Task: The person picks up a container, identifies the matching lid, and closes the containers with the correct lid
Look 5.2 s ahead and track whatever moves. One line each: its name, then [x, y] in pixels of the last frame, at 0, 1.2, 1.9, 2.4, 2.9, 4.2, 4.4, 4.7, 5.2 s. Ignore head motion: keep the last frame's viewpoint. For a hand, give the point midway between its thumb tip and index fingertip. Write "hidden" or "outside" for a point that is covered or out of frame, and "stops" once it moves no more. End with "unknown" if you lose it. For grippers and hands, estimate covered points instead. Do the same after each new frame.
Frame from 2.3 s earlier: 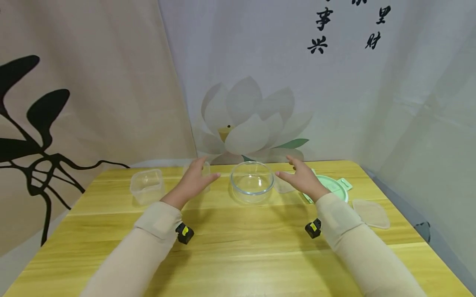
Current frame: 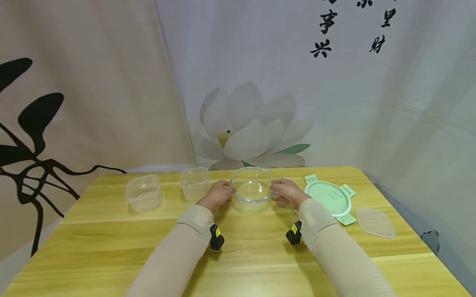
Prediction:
round clear glass bowl: [251, 188] [253, 191] [252, 189] [251, 190] [247, 193] [244, 213] [244, 218] [245, 223] [244, 228]
left hand: [229, 186] [230, 189] [229, 189] [226, 189] [221, 190] [215, 211] [216, 216] [216, 221] [215, 227]
right hand: [267, 184] [268, 186] [268, 186] [269, 187] [267, 189] [265, 208] [265, 212] [265, 217] [264, 222]

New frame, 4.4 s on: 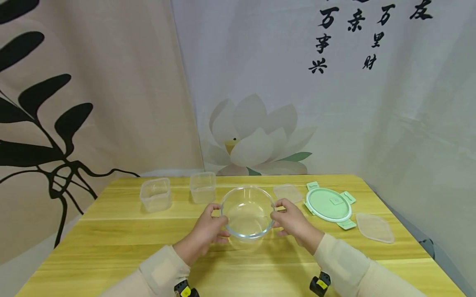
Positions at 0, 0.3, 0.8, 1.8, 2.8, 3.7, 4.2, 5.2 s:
round clear glass bowl: [248, 214] [248, 219] [248, 224] stops
left hand: [221, 213] [222, 218] [221, 224] stops
right hand: [267, 211] [267, 216] [266, 221] stops

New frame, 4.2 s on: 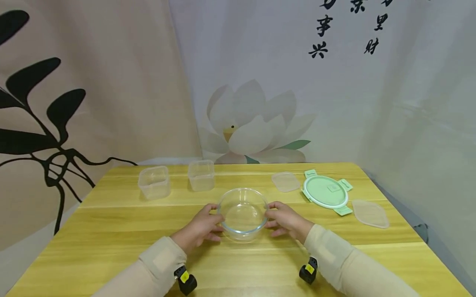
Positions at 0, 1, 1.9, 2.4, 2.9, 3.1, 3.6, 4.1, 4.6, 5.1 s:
right hand: [261, 212] [263, 209] [269, 203] [277, 196] [287, 185] [291, 181] [307, 175] [319, 170] unknown

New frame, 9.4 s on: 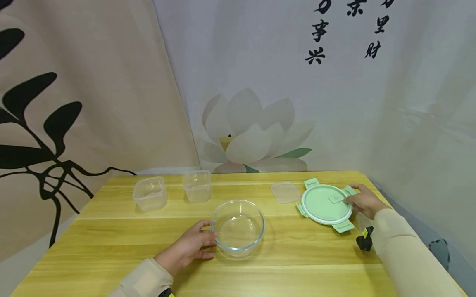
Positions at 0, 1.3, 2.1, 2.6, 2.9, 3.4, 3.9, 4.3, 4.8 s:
round green lid with locking tabs: [326, 205] [331, 195] [325, 191] [318, 192] [310, 193] [299, 194] [290, 193] [283, 194] [272, 196]
left hand: [212, 228] [211, 228] [211, 229] [211, 229] [211, 229] [211, 229] [210, 229] [208, 224] [202, 207]
right hand: [343, 192] [352, 189] [346, 183] [338, 182] [331, 183] [320, 182] [311, 181] [305, 180] [293, 180]

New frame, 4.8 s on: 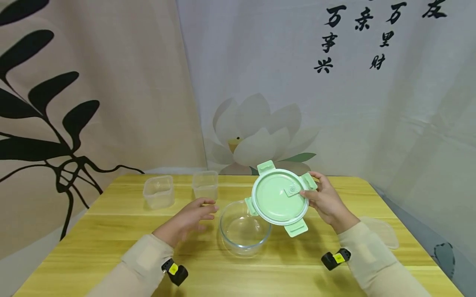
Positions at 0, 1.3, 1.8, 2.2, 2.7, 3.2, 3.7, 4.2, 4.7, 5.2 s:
round green lid with locking tabs: [280, 196] [256, 198] [256, 195] [255, 193] [255, 193] [254, 191] [251, 187] [242, 183] [239, 185] [243, 194]
left hand: [212, 205] [229, 190] [228, 189] [229, 188] [229, 187] [228, 188] [224, 187] [216, 184] [211, 187] [212, 193]
right hand: [300, 182] [275, 179] [274, 179] [275, 180] [273, 181] [271, 184] [272, 185] [276, 184] [271, 189] [261, 192]

